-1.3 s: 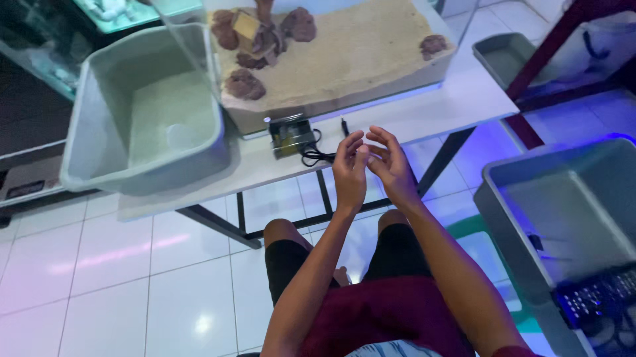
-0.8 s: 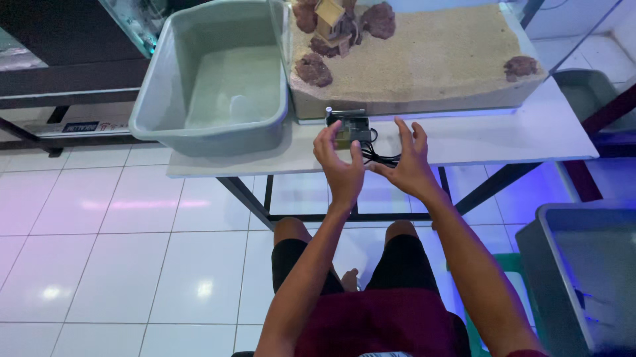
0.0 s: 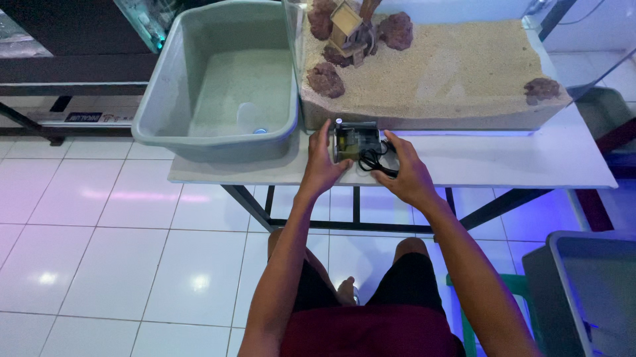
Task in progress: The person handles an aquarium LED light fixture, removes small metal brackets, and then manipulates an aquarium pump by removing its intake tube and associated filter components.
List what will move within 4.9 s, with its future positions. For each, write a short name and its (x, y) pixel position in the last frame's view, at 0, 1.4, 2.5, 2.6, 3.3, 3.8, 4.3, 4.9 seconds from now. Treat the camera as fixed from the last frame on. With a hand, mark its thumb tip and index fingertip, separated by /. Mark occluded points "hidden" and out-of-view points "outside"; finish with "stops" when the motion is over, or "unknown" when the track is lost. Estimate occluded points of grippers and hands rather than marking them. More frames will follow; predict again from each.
small black aquarium pump with coiled cord: (358, 143) (355, 171) (383, 177) (392, 177) (529, 213) outside outside outside
left hand: (354, 167)/(330, 120) (360, 191)/(352, 141) (401, 198)/(365, 145) (410, 199)/(377, 146) (546, 236)/(536, 188) outside outside outside
right hand: (375, 177)/(386, 134) (364, 206)/(370, 153) (378, 218)/(403, 155) (388, 220)/(414, 157) (517, 248)/(587, 200) outside outside outside

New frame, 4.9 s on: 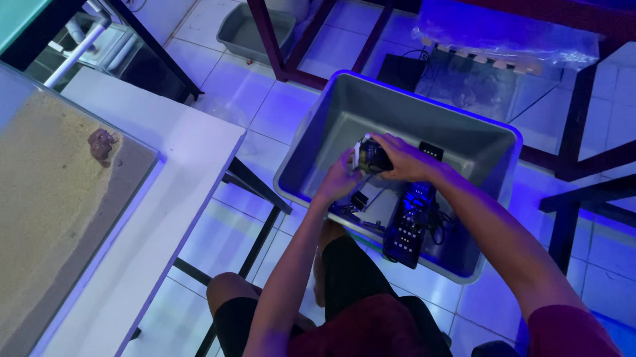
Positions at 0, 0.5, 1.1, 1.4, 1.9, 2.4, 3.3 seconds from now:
small black aquarium pump with coiled cord: (372, 156) (382, 175) (379, 172) (381, 162) stops
left hand: (374, 174)/(363, 147) (387, 198)/(373, 179) (368, 176)/(371, 168) (377, 168)/(381, 155) (387, 189)/(392, 176) (319, 215)/(317, 197) outside/(122, 347)
right hand: (378, 185)/(364, 138) (396, 183)/(363, 162) (397, 184)/(363, 154) (379, 185)/(368, 148) (386, 201)/(393, 169) (327, 224)/(324, 196) outside/(129, 353)

